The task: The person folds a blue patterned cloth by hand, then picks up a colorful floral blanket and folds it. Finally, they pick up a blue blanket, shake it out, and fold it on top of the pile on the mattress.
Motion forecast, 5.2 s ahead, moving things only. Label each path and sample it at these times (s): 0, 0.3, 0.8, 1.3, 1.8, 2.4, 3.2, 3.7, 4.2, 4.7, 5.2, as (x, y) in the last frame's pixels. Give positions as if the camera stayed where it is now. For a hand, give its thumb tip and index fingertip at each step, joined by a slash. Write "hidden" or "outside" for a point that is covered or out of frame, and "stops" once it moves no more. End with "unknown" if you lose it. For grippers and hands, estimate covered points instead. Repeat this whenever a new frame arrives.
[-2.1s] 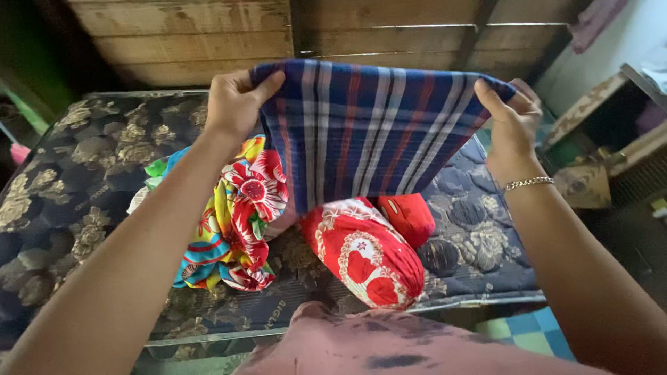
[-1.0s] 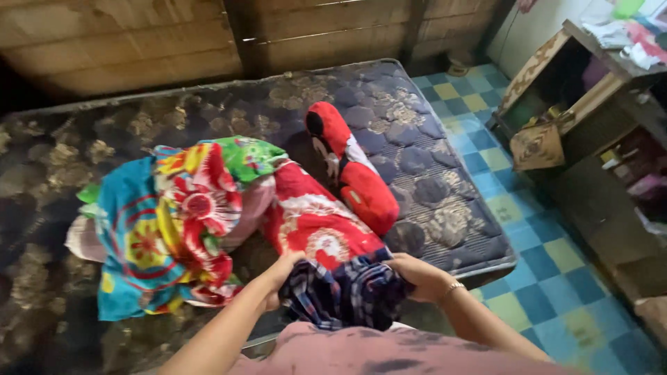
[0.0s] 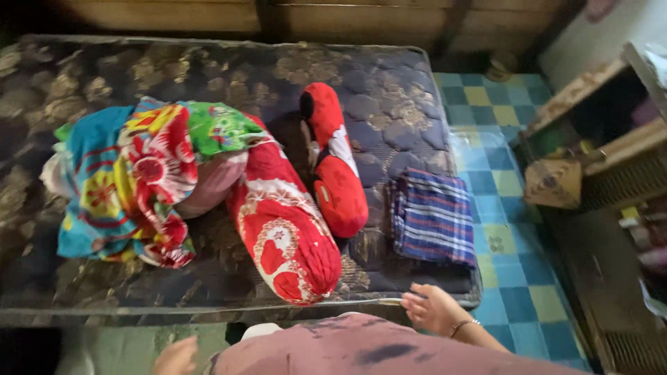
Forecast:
turquoise floral blanket: (127, 185) (127, 185) (127, 185) (127, 185) (127, 185) (127, 185) (145, 178) (4, 167) (58, 148) (64, 176) (87, 196)
left hand: (199, 323)/(200, 307) (182, 305)/(182, 292) (160, 245)/(123, 185) (142, 250)/(108, 191) (160, 258)/(145, 208) (91, 227)/(95, 187) (22, 208)/(34, 173) (80, 201)/(83, 172) (142, 224)/(155, 230) (171, 188)/(181, 190) (193, 187)/(203, 171)
right hand: (419, 287)/(410, 288) (394, 241)/(390, 242) (223, 221)/(267, 147) (209, 234)/(230, 159) (234, 234)/(244, 163) (185, 215)/(193, 180) (191, 202)/(210, 202) outside (140, 76)/(132, 70) (188, 100)/(181, 81) (196, 252)/(199, 246)

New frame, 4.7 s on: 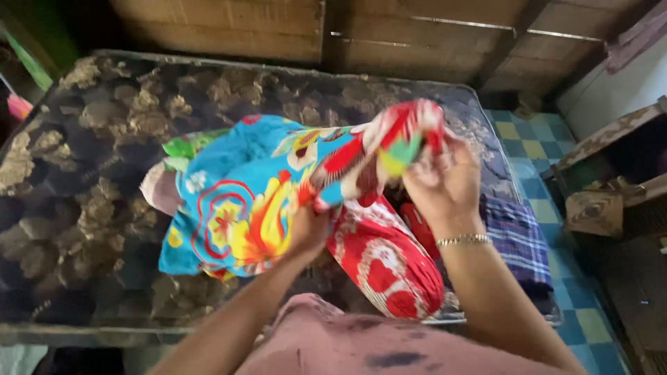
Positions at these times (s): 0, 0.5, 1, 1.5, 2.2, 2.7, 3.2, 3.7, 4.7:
turquoise floral blanket: (290, 193) (305, 213) (313, 198) (291, 195) (273, 211) (265, 207) (257, 204) (256, 207) (288, 220)
left hand: (328, 207)/(328, 208) (426, 207)/(417, 193) (343, 242)/(302, 184) (329, 202)/(309, 170) (268, 229)/(261, 237) (330, 217)/(333, 200) (306, 213)/(311, 220) (303, 229)/(310, 232) (266, 235)/(273, 239)
right hand: (447, 133)/(434, 118) (343, 267)/(339, 262) (415, 166)/(417, 177) (356, 195)/(344, 193) (317, 229)/(312, 218) (348, 207)/(335, 212) (328, 206)/(324, 213) (324, 211)/(322, 219) (373, 222)/(373, 228)

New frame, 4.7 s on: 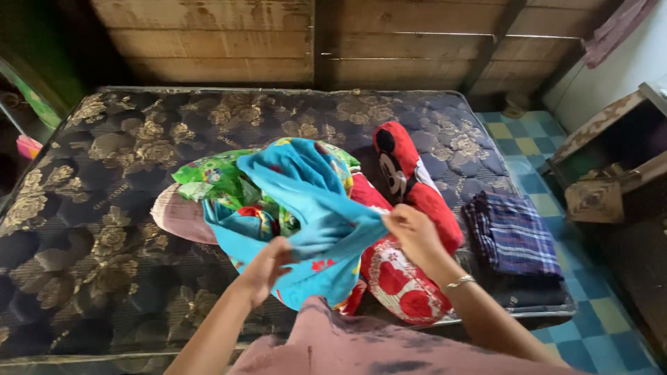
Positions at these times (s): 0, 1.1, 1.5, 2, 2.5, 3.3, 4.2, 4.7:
turquoise floral blanket: (307, 224) (363, 251) (382, 241) (335, 250) (322, 237) (302, 228) (302, 242) (304, 246)
left hand: (285, 243)/(293, 247) (403, 285)/(384, 241) (348, 297)/(338, 286) (360, 248)/(363, 218) (299, 289)/(301, 266) (303, 238)/(308, 221) (305, 253)/(301, 222) (302, 245)/(306, 233)
right hand: (387, 218)/(388, 224) (431, 207)/(410, 215) (522, 169)/(497, 166) (378, 247)/(372, 214) (384, 241)/(380, 233) (319, 249)/(302, 229) (326, 237)/(313, 228) (337, 232)/(313, 228)

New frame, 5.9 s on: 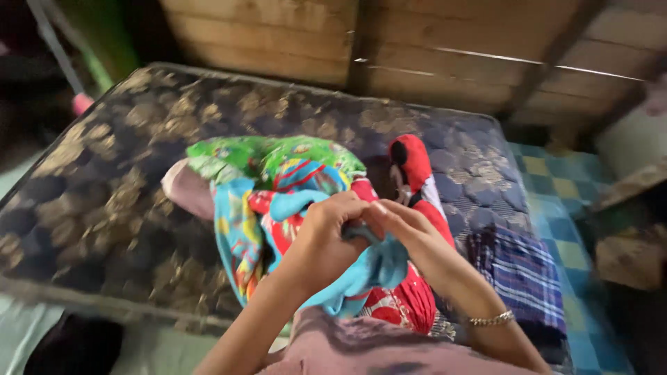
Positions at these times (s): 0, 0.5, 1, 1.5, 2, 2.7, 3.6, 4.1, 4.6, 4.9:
turquoise floral blanket: (302, 234) (344, 260) (349, 238) (291, 214) (256, 214) (226, 216) (346, 236) (374, 265) (372, 255) (335, 256)
left hand: (366, 241)/(378, 230) (385, 229)/(381, 217) (371, 223)/(344, 162) (305, 190)/(314, 203) (248, 216)/(273, 223) (231, 174)/(226, 164) (347, 205)/(337, 198) (503, 261)/(475, 242) (306, 279)/(290, 270) (300, 254)/(303, 248)
right hand: (378, 210)/(366, 226) (391, 220)/(373, 216) (402, 215)/(365, 194) (346, 170)/(328, 144) (302, 171)/(284, 146) (228, 201)/(232, 178) (565, 163)/(537, 167) (473, 269)/(463, 265) (605, 189)/(610, 187) (434, 227)/(444, 201)

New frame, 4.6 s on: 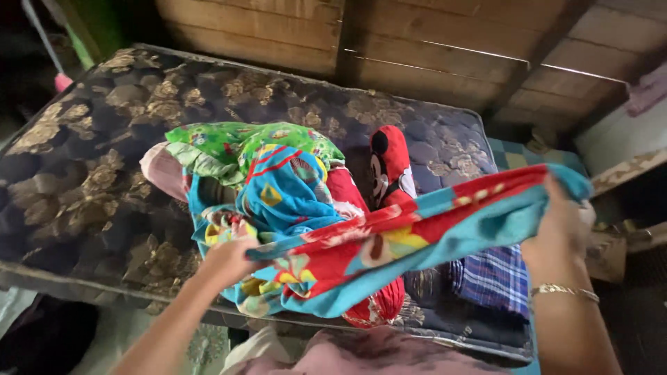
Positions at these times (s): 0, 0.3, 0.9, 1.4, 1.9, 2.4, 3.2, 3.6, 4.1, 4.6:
turquoise floral blanket: (328, 240) (294, 242) (243, 208) (278, 213) (245, 217) (229, 211) (300, 224) (288, 227) (328, 230) (316, 235)
left hand: (269, 265)/(255, 257) (263, 241)/(266, 235) (249, 215)/(263, 193) (192, 236)/(194, 230) (203, 191)/(213, 190) (213, 225)/(227, 204) (223, 244)/(222, 255) (325, 238)/(330, 215) (281, 256)/(276, 255) (294, 220)/(303, 231)
right hand: (541, 173)/(547, 172) (388, 213)/(399, 188) (272, 183)/(272, 173) (381, 168)/(380, 157) (284, 170)/(284, 141) (252, 208)/(251, 187) (420, 170)/(429, 154) (325, 248)/(316, 209) (427, 161)/(423, 149) (369, 213)/(370, 190)

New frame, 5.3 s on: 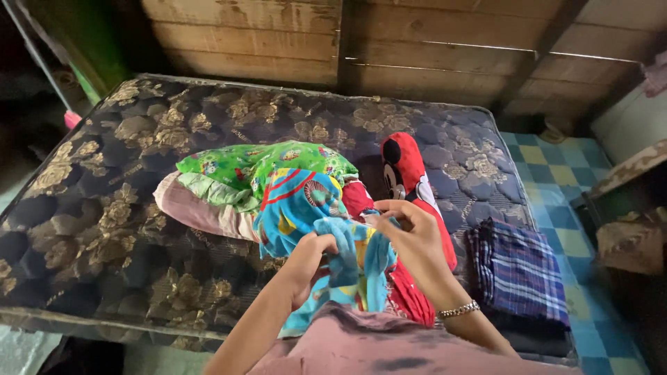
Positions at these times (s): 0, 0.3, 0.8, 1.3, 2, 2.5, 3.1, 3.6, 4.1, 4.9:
turquoise floral blanket: (328, 248) (320, 250) (307, 250) (291, 254) (295, 257) (309, 259) (321, 253) (324, 248) (330, 248) (325, 244)
left hand: (335, 246)/(338, 244) (318, 225)/(320, 227) (318, 235)/(327, 220) (306, 237)/(317, 228) (308, 244)/(320, 234) (324, 247)/(332, 230) (349, 260)/(350, 235) (353, 256)/(338, 240) (344, 247)/(340, 235) (346, 270)/(341, 265)
right hand: (374, 224)/(377, 209) (358, 238)/(375, 201) (362, 225)/(363, 212) (316, 237)/(316, 223) (319, 249)/(320, 229) (344, 244)/(336, 228) (362, 243)/(356, 230) (354, 239)/(347, 230) (356, 253)/(351, 232) (360, 273)/(355, 262)

